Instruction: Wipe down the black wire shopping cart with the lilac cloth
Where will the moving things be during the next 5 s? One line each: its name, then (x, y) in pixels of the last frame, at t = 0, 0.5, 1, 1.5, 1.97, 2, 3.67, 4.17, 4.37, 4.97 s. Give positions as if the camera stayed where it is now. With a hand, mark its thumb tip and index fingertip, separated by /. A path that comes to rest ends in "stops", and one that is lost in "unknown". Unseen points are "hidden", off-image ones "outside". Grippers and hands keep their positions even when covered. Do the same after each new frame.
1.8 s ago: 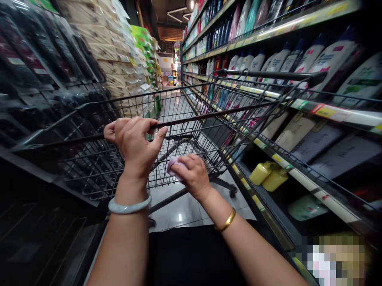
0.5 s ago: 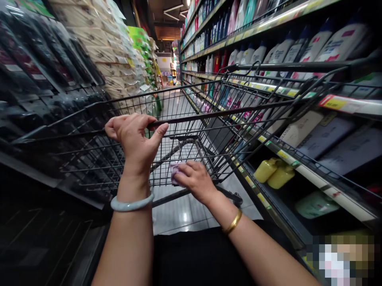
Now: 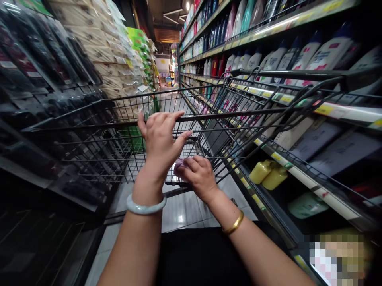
black wire shopping cart: (167, 139) (171, 137) (176, 138) (184, 133) (186, 133) (187, 134) (195, 131) (196, 132) (192, 132) (187, 130)
lilac cloth: (179, 167) (184, 168) (185, 165) (193, 160) (214, 143) (220, 139) (278, 114) (241, 126) (242, 132) (198, 162)
left hand: (188, 128)/(181, 119) (191, 123)/(176, 121) (173, 115)/(165, 120) (203, 113)/(196, 118) (206, 109)/(193, 122) (206, 109)/(193, 122) (192, 101)/(189, 112) (227, 113)/(217, 120) (213, 112)/(209, 112) (214, 115)/(208, 111)
right hand: (178, 174)/(177, 170) (184, 175)/(182, 173) (185, 175)/(183, 174) (193, 169)/(191, 167) (212, 150)/(211, 146) (217, 146)/(216, 140) (266, 124)/(264, 116) (237, 139)/(232, 131) (228, 146)/(225, 139) (192, 175)/(189, 173)

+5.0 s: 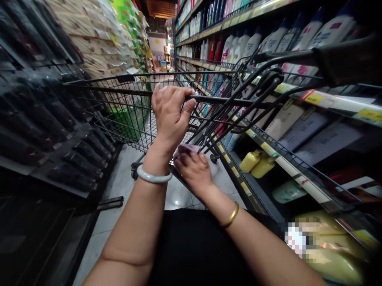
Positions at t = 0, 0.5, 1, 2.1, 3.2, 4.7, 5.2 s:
black wire shopping cart: (170, 115) (167, 119) (167, 120) (172, 121) (172, 113) hidden (209, 113)
lilac cloth: (186, 151) (179, 164) (182, 159) (193, 148) (210, 152) (273, 62) (281, 39)
left hand: (197, 99)/(193, 96) (196, 102)/(193, 97) (193, 96)/(185, 93) (180, 198)/(172, 200) (324, 26)/(256, 76) unknown
right hand: (179, 163)/(176, 161) (175, 170)/(174, 170) (179, 170)/(177, 168) (188, 162)/(181, 157) (206, 151)/(203, 145) (245, 94)/(252, 60) (242, 98)/(249, 41)

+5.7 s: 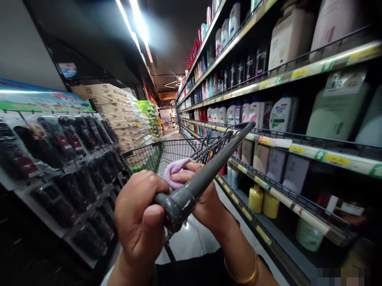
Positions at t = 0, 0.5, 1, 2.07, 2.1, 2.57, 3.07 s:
black wire shopping cart: (176, 171) (146, 177) (124, 179) (139, 170) (139, 170) (157, 178) hidden
lilac cloth: (177, 172) (238, 141) (193, 146) (205, 138) (203, 138) (175, 149) (206, 169)
left hand: (151, 212)/(166, 208) (140, 213)/(158, 212) (131, 211)/(148, 222) (94, 203)/(120, 215) (92, 201)/(119, 214) (81, 182)/(108, 197) unknown
right hand: (185, 183)/(177, 173) (233, 142)/(231, 128) (199, 146)/(186, 148) (209, 143)/(198, 142) (206, 142)/(196, 140) (178, 156)/(170, 150) (196, 186)/(189, 182)

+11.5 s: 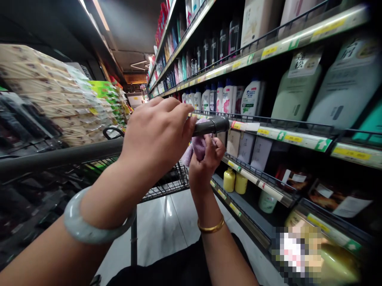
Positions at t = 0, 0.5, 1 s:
black wire shopping cart: (149, 163) (147, 165) (140, 165)
left hand: (195, 121)/(192, 117) (187, 125)/(174, 137) (157, 131)/(143, 147)
right hand: (199, 150)/(201, 136) (201, 155)/(203, 148) (201, 151)/(206, 140)

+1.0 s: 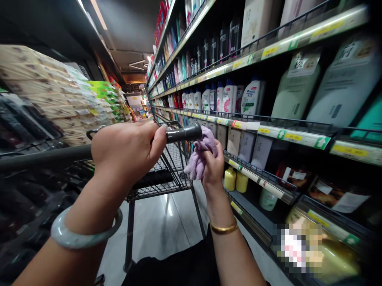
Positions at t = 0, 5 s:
lilac cloth: (201, 153) (152, 173)
right hand: (205, 149)/(209, 138) (147, 175)/(148, 162)

